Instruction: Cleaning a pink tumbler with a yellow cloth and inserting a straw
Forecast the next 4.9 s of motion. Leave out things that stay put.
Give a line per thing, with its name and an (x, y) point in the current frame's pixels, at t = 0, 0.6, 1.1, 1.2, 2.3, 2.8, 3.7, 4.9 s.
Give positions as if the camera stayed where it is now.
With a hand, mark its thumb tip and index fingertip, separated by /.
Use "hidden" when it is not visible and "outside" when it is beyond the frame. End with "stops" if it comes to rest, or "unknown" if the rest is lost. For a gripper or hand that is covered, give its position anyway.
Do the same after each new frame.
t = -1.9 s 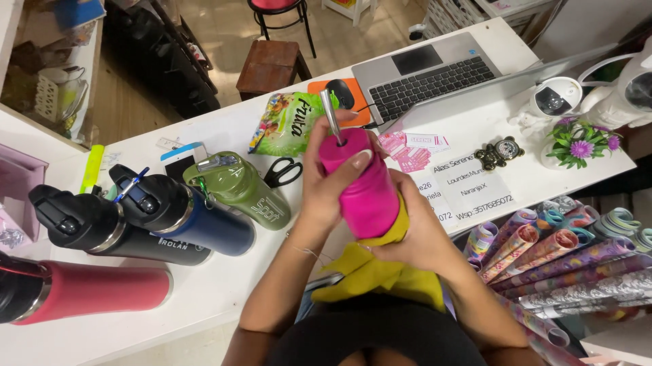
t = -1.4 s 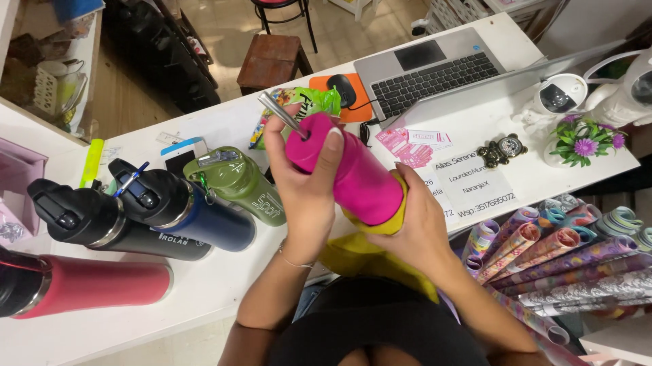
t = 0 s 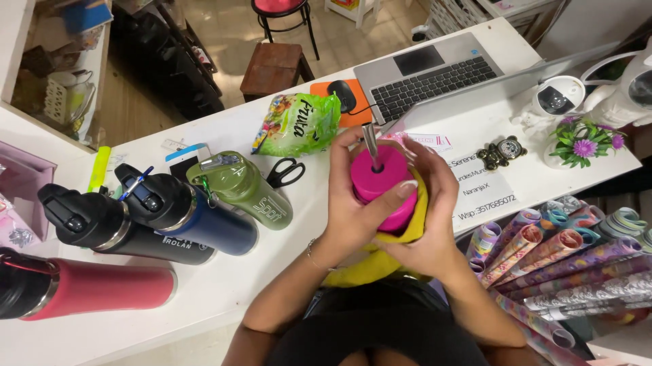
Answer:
pink tumbler with metal straw: (385, 189) (373, 210) (357, 208) (354, 206) (355, 223) (364, 220) (349, 221) (358, 228)
yellow cloth: (382, 254) (383, 251) (373, 235) (372, 230) (354, 249) (372, 202) (365, 231) (365, 234)
left hand: (409, 189)/(366, 138) (388, 246)/(374, 155) (330, 195)/(369, 150) (329, 194)/(374, 149) (342, 216)/(379, 175) (329, 199)/(362, 182) (314, 200)/(367, 184) (340, 203)/(369, 190)
right hand: (369, 233)/(429, 154) (420, 221)/(414, 211) (362, 234)/(391, 221) (362, 238)/(384, 232) (379, 202)/(390, 188) (391, 257)/(374, 214) (370, 235)/(381, 200) (373, 210)/(378, 188)

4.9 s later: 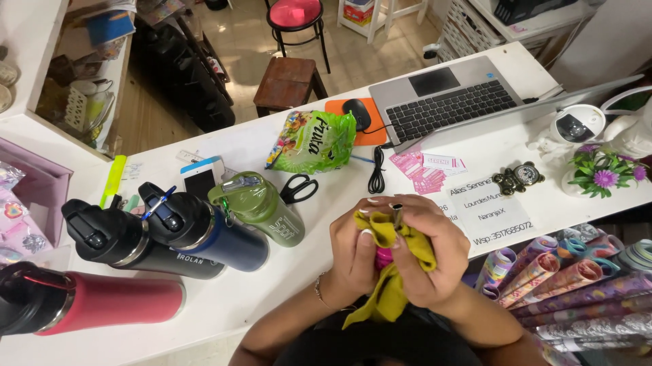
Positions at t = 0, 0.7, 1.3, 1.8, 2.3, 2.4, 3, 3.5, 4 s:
pink tumbler with metal straw: (384, 257) (389, 258) (378, 257) (371, 227) (382, 244) (380, 240) (368, 225) (376, 247) (381, 237)
yellow cloth: (391, 264) (419, 253) (398, 270) (399, 246) (396, 281) (393, 275) (398, 263) (389, 282) (407, 278)
left hand: (368, 233)/(393, 217) (371, 229)/(386, 222) (386, 231)/(391, 221) (364, 246)/(381, 205) (370, 250)/(380, 213) (365, 248)/(380, 209) (362, 245)/(378, 201) (367, 243)/(378, 204) (368, 245)/(382, 211)
right hand: (400, 240)/(406, 218) (426, 260)/(403, 231) (383, 229)/(381, 193) (381, 267)/(381, 237) (405, 234)/(370, 220) (410, 246)/(388, 223) (382, 269)/(375, 239) (383, 228)/(364, 203) (387, 209)/(391, 156)

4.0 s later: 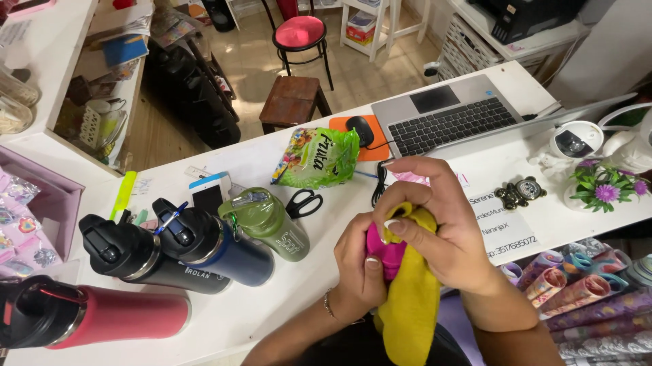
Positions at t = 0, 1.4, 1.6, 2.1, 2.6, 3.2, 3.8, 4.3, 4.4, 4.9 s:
pink tumbler with metal straw: (385, 250) (388, 237) (383, 238) (353, 235) (347, 234) (384, 308) (348, 277) (387, 267) (377, 257) (361, 271)
yellow cloth: (411, 290) (409, 252) (413, 263) (421, 244) (444, 266) (428, 299) (402, 294) (420, 284) (416, 271) (414, 284)
left hand: (373, 258)/(386, 225) (393, 209)/(397, 209) (417, 224)/(408, 209) (388, 233)/(357, 204) (368, 227)/(341, 202) (428, 352)/(421, 303) (360, 334)/(330, 262) (425, 297)/(406, 251) (420, 280)/(386, 234) (295, 340)/(332, 305)
right hand: (391, 222)/(393, 172) (376, 266)/(418, 236) (404, 254)/(402, 221) (391, 270)/(389, 217) (360, 285)/(391, 238) (386, 326)/(375, 273) (373, 289)/(379, 221) (376, 299)/(384, 235) (376, 286)/(393, 230) (390, 268)/(413, 215)

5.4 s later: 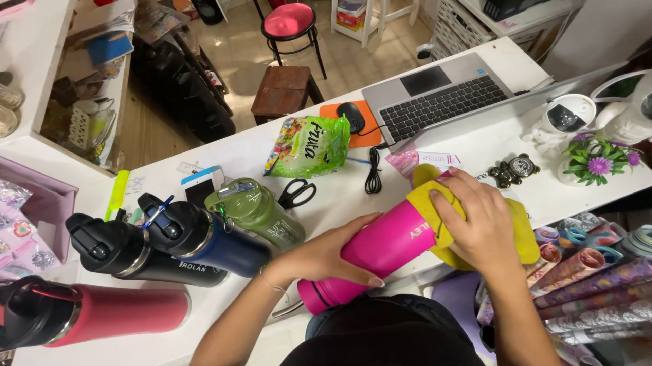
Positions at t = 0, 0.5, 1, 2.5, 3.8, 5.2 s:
pink tumbler with metal straw: (379, 249) (408, 218) (383, 253) (375, 233) (342, 231) (330, 248)
yellow cloth: (464, 219) (459, 255) (442, 258) (381, 296) (402, 296) (379, 289)
left hand: (378, 290)/(385, 216) (374, 269)/(376, 226) (351, 298)/(355, 232) (360, 297)/(367, 215) (310, 222)/(324, 217) (332, 258)/(299, 226)
right hand: (428, 213)/(433, 193) (415, 246)/(382, 206) (413, 287)/(417, 196) (363, 293)/(360, 251) (381, 280)/(380, 216) (356, 267)/(367, 207)

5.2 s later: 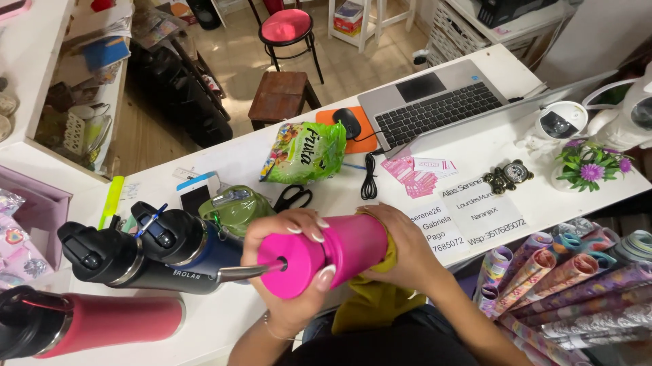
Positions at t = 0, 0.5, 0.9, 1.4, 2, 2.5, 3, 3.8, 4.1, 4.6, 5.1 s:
pink tumbler with metal straw: (326, 254) (358, 283) (344, 255) (327, 243) (348, 247) (328, 245) (368, 240) (372, 231) (370, 240) (355, 228) (353, 225)
yellow cloth: (375, 295) (401, 285) (375, 305) (380, 288) (375, 296) (393, 288) (367, 300) (368, 279) (377, 286) (378, 252) (376, 258)
left hand: (327, 266)/(294, 233) (395, 288)/(366, 258) (367, 271)/(353, 226) (326, 252)/(297, 216) (378, 263)/(356, 227) (314, 268)/(302, 225) (401, 257)/(385, 219) (340, 203)/(386, 199) (343, 221)/(380, 201) (339, 207)/(375, 189) (319, 216)/(376, 200)
right hand: (352, 272)/(363, 212) (369, 287)/(373, 235) (372, 304)/(364, 230) (357, 262)/(373, 219) (354, 269)/(382, 219) (374, 287)/(371, 224) (360, 275)/(373, 224) (364, 273)/(402, 237) (374, 277)/(384, 226) (356, 262)/(366, 237) (351, 260)/(361, 247)

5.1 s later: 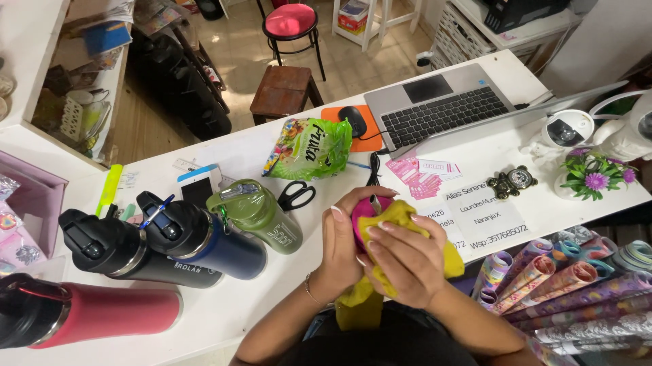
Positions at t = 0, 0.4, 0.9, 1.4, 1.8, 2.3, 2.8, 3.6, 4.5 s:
pink tumbler with metal straw: (368, 220) (376, 232) (391, 241) (373, 243) (365, 231) (363, 227) (375, 252) (364, 220) (368, 234)
yellow cloth: (387, 254) (381, 269) (394, 269) (380, 275) (384, 274) (383, 264) (381, 283) (380, 265) (390, 265)
left hand: (335, 209)/(390, 195) (357, 228)/(352, 198) (336, 215)/(381, 233) (336, 214)/(367, 224) (345, 219)/(374, 195) (334, 215)/(381, 204) (344, 224)/(370, 241) (342, 213)/(378, 196) (347, 209)/(386, 204)
right hand: (361, 255)/(373, 243) (355, 255)/(390, 188) (367, 277)/(391, 217) (354, 236)/(374, 215) (371, 246)/(392, 247) (365, 266)/(371, 253) (385, 238)/(376, 222) (378, 245)/(370, 228) (383, 221)/(383, 212)

